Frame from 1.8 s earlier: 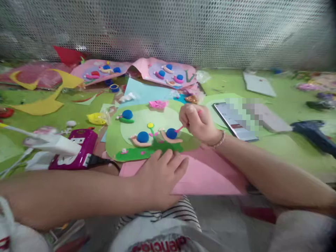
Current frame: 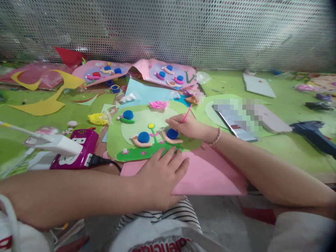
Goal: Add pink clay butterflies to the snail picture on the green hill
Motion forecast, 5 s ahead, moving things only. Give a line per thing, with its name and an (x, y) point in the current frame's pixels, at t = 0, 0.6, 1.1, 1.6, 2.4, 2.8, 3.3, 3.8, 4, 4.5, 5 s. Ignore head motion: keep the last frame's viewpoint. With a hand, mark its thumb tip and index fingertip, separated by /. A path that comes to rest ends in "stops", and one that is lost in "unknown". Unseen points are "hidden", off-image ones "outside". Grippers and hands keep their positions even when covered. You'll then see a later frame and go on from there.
thin pink sculpting tool: (186, 117) (186, 117) (186, 118) (185, 120) (178, 128) (176, 120) (157, 119) stops
bag of white clay: (128, 98) (128, 98) (128, 98) (128, 98) (128, 98) (128, 98) (128, 98) (129, 97) (149, 115) (192, 178) (193, 182)
left hand: (187, 198)/(188, 160) (187, 196)/(187, 159) (187, 196)/(188, 159) (187, 196)/(188, 159) (186, 198)/(188, 160) (185, 197)/(187, 159) (185, 196)/(187, 160) (184, 198)/(187, 159) (202, 220)/(201, 168) (204, 194)/(198, 172) (202, 187)/(195, 184)
right hand: (165, 120)/(179, 127) (164, 122)/(179, 128) (165, 123)/(178, 128) (165, 124)/(179, 130) (167, 121)/(170, 124) (177, 117)/(173, 114) (149, 93)/(141, 91) (137, 95)/(133, 93) (159, 106)/(147, 103) (205, 175)/(203, 176) (208, 177)/(193, 181)

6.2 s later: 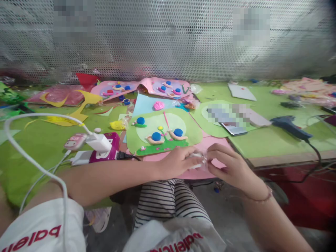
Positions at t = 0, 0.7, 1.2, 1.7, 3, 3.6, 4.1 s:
bag of white clay: (198, 160) (200, 158) (200, 159) (199, 158) (186, 152) (185, 154) (183, 154)
bag of orange clay: (190, 106) (190, 106) (190, 106) (185, 104) (192, 132) stops
left hand: (207, 160)/(204, 162) (204, 157)/(199, 162) (206, 160)/(199, 165) (207, 160)/(201, 165) (191, 134)/(189, 142) (191, 137)/(189, 143) (188, 134)/(187, 141)
right hand: (208, 158)/(206, 161) (229, 125)/(228, 125) (202, 107)/(200, 108) (188, 104)/(190, 107) (205, 125)/(200, 128) (195, 130)/(191, 132) (196, 127)/(192, 130)

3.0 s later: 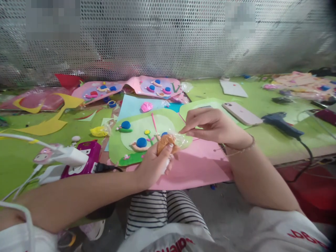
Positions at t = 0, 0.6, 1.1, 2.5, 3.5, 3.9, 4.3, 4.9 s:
left hand: (175, 142)/(174, 149) (175, 144)/(175, 150) (172, 141)/(172, 148) (173, 142)/(172, 148) (169, 139)/(171, 146) stops
right hand: (187, 132)/(182, 136) (179, 136)/(176, 138) (180, 134)/(176, 137) (179, 135)/(177, 138) (167, 138)/(164, 140) (170, 130)/(169, 133) (176, 116)/(172, 117) (175, 116)/(168, 116)

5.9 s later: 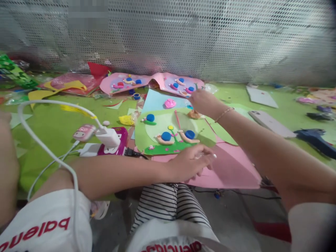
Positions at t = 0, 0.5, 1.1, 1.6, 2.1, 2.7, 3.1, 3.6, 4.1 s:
bag of white clay: (212, 157) (198, 172) (198, 155) (199, 158) (198, 158) (199, 159) (199, 159) (198, 158) (196, 158)
bag of yellow clay: (127, 120) (128, 118) (216, 151) (199, 143) (198, 143) (198, 143) (199, 144) (197, 142) (195, 142)
left hand: (218, 155)/(213, 159) (226, 181)/(220, 184) (219, 156)/(212, 148) (204, 141)/(203, 149) (201, 140)/(200, 144) (201, 143)/(200, 145) (202, 144)/(200, 145) (200, 142)/(200, 144) (198, 140)/(196, 143)
right hand: (187, 102)/(188, 106) (131, 120)/(140, 119) (214, 143)/(220, 144) (211, 135)/(208, 136) (208, 139)/(206, 141) (207, 142)/(207, 146) (207, 144)/(209, 147) (209, 141)/(207, 143) (213, 133)/(212, 135)

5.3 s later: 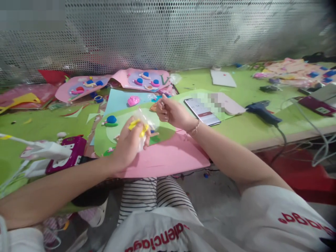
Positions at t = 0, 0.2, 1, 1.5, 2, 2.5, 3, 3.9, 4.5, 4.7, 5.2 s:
bag of white clay: (141, 143) hidden hidden hidden (123, 100) stops
bag of yellow clay: (139, 125) (127, 92) hidden hidden hidden hidden hidden hidden hidden hidden (125, 118)
tiny piece of white clay: hidden hidden hidden (142, 112) (135, 112) (142, 115) hidden hidden (144, 117) (135, 112) (115, 100)
left hand: (144, 121)/(143, 127) (133, 97)/(131, 96) (142, 102)/(142, 91) (139, 114)/(135, 107) (138, 113)/(136, 112) (143, 113)/(139, 116) (146, 116)/(145, 119) (148, 119)/(146, 122) (144, 114)/(145, 118) (144, 114)/(146, 118) (113, 94)/(115, 107)
right hand: (160, 94)/(164, 109) (159, 100)/(162, 105) (154, 102)/(158, 105) (147, 117)/(145, 114) (148, 116)/(142, 113) (143, 120)/(140, 114) (147, 116)/(145, 119) (146, 126)/(145, 125) (146, 119)/(145, 118) (145, 119)/(142, 117) (138, 114)/(133, 112)

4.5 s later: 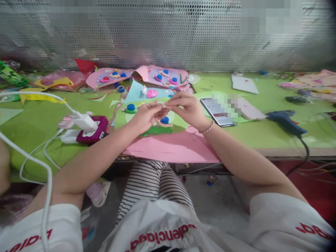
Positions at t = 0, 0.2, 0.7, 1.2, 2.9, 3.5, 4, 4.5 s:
bag of yellow clay: hidden hidden (143, 107) hidden (156, 93) stops
tiny piece of white clay: (164, 106) (157, 100) (140, 88) (141, 87) hidden hidden hidden (161, 105)
left hand: (164, 103)/(164, 107) (164, 103)/(165, 107) (140, 82)/(139, 93) (142, 87)/(140, 95) (148, 91)/(146, 94) (163, 106)/(160, 107) (164, 109)/(161, 104) (163, 105)/(159, 105)
right hand: (167, 106)/(165, 106) (164, 107)/(161, 105) (156, 105)/(151, 102) unknown

